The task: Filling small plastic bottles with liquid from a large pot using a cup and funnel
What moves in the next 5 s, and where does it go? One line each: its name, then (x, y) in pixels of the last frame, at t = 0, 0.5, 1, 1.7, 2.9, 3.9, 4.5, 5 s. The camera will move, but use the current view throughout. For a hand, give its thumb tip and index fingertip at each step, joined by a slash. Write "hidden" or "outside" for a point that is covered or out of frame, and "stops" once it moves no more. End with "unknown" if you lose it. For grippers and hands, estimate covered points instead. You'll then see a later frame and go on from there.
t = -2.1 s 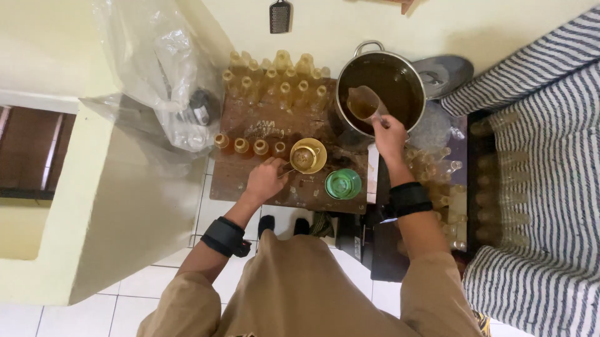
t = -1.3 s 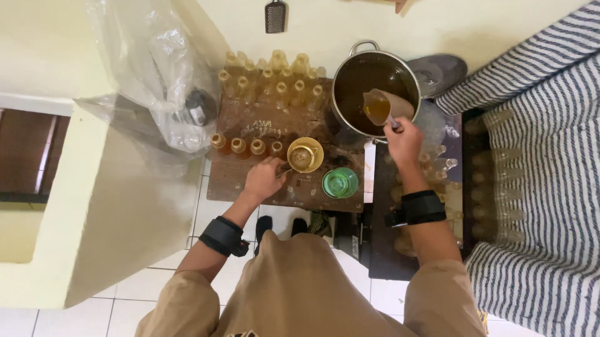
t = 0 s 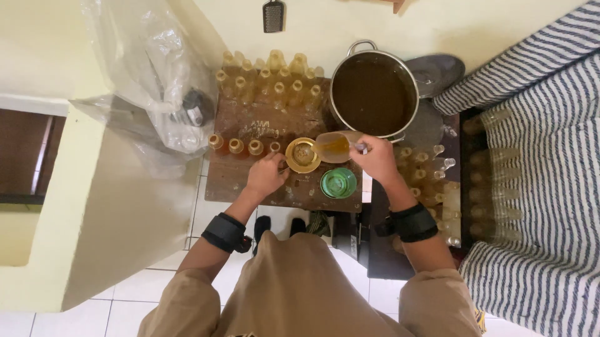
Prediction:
small gold mesh strainer: (303, 154) (303, 154) (303, 154) (301, 155) (324, 130) (330, 142) stops
left hand: (287, 172)/(284, 161) (287, 172)/(285, 160) (286, 173)/(284, 161) (284, 175)/(282, 162) (308, 156)/(306, 141) (288, 176)/(282, 152) (289, 179)/(281, 152) (290, 180)/(287, 153)
right hand: (353, 149)/(360, 148) (343, 153)/(352, 151) (373, 150)/(372, 157) (347, 156)/(342, 159) (321, 149)/(317, 151) (343, 150)/(341, 151) (340, 151)/(340, 149) (305, 182)/(314, 134)

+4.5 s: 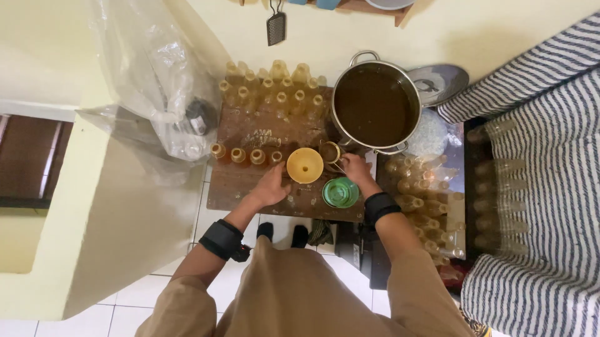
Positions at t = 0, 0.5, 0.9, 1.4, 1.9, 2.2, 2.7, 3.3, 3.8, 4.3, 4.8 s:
yellow plastic funnel: (305, 166) (304, 165) (352, 157) (351, 161) stops
small plastic bottle: hidden hidden (304, 170) (305, 170) (300, 172) (296, 171) (290, 164) (255, 121) (229, 126) (227, 130) (222, 133)
left hand: (289, 187)/(282, 161) (290, 188)/(287, 161) (299, 182)/(294, 158) (305, 178)/(305, 157) (303, 177)/(300, 167) (303, 177)/(299, 168) (295, 170)/(290, 158) (224, 149)/(221, 133) (222, 146)/(221, 142) stops
right hand: (341, 159)/(341, 157) (305, 191)/(314, 143) (345, 172)/(369, 140) (339, 174)/(368, 149) (337, 180)/(365, 151) (325, 182)/(336, 159) (293, 174)/(295, 157) (258, 125)/(267, 112) (232, 131)/(236, 121) (228, 136)/(230, 125) (265, 141)/(270, 125)

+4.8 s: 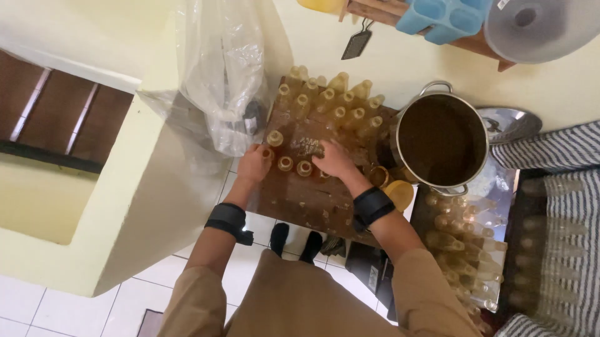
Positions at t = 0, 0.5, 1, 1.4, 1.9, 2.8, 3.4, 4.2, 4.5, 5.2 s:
yellow plastic funnel: (398, 195) (398, 195) (398, 195) (398, 195) (398, 195) (398, 195) (411, 201) (369, 195) (357, 192) (357, 192)
small plastic bottle: (324, 172) (330, 171) (306, 145) (297, 146) (300, 153) stops
small plastic bottle: (338, 116) (338, 116) (338, 116) (338, 116) (341, 122) (337, 187) (351, 198) hidden hidden hidden
left hand: (270, 157)/(268, 146) (268, 156)/(267, 146) (268, 158)/(267, 146) (273, 158)/(268, 146) (289, 150)/(287, 142) (336, 197)/(341, 178) (351, 207)/(353, 192) (343, 195)/(346, 185) (337, 191)/(339, 179) (330, 206)/(334, 188)
right hand: (314, 158)/(322, 141) (326, 175)/(328, 164) (301, 147)/(304, 140) (294, 150)/(297, 140) (339, 125)/(353, 105) (348, 192)/(359, 177) (390, 211)/(427, 193) (355, 216)/(391, 176) (386, 203)/(398, 194) (399, 210)/(394, 210)

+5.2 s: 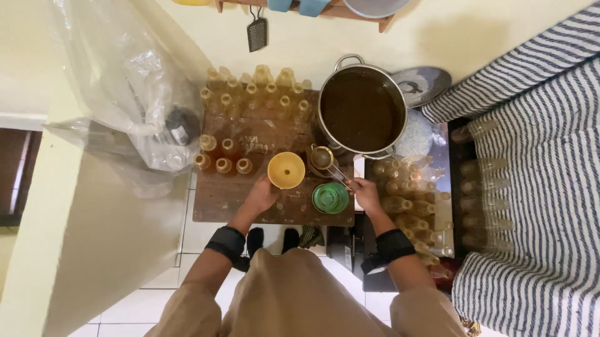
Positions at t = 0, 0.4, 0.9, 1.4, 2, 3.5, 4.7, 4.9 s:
clear plastic measuring cup: (322, 163) (322, 163) (322, 163) (324, 161) (329, 161) (355, 123) (366, 119) (351, 117)
small gold mesh strainer: (322, 157) (308, 145) (277, 138) (279, 161) stops
left hand: (279, 192)/(279, 173) (281, 199)/(283, 192) (288, 167)/(292, 160) (267, 182)/(267, 178) (267, 189)/(265, 173) (264, 187)/(260, 174) stops
right hand: (349, 180)/(346, 182) (342, 177)/(335, 176) (308, 181)/(303, 177) (340, 177)/(343, 168) (348, 174)/(345, 173) (357, 133)/(361, 132) (363, 135)/(368, 132) (362, 127)/(365, 128)

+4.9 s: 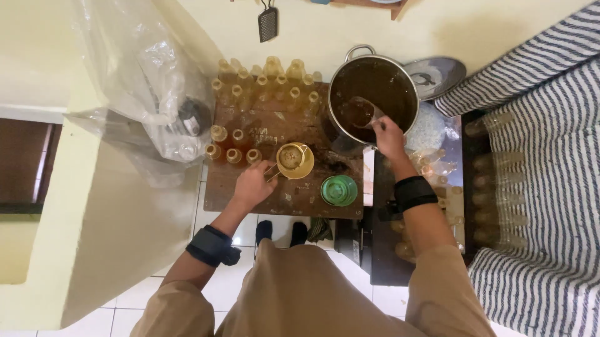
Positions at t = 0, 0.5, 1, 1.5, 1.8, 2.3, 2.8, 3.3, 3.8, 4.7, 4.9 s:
clear plastic measuring cup: (362, 112) (376, 105) (382, 104) (389, 93) (380, 106) (388, 97) (381, 109) (380, 111) (340, 152) (329, 158) (329, 158)
right hand: (373, 122)/(377, 123) (397, 115)/(394, 122) (406, 115)/(403, 120) (415, 111)/(411, 115) (404, 119)/(401, 123) (413, 116)/(409, 120) (405, 122)/(400, 129) (412, 126)/(408, 134) (371, 150)/(375, 159) (350, 158)/(353, 163) (349, 157)/(354, 163)

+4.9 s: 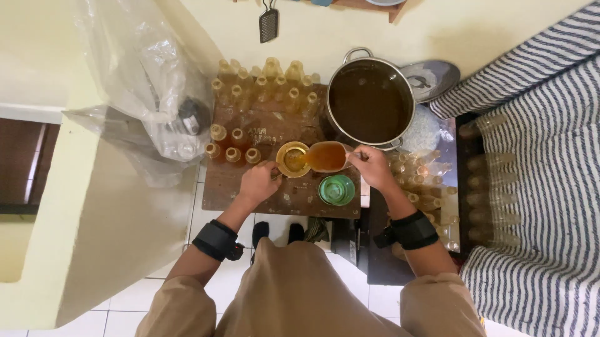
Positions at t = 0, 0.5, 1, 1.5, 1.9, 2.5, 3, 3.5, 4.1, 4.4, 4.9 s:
clear plastic measuring cup: (328, 156) (327, 155) (327, 155) (325, 154) (327, 153) (327, 151) (327, 151) (325, 148) (328, 146) (335, 145) (325, 152)
right hand: (348, 156)/(353, 162) (347, 155)/(352, 159) (345, 155)/(352, 159) (343, 155)/(352, 157) (340, 155)/(349, 157) (337, 157)/(345, 156) (332, 160)/(342, 158) (327, 165)/(336, 163) (348, 148)/(352, 152) (360, 150)/(358, 158) (342, 163)/(338, 165)

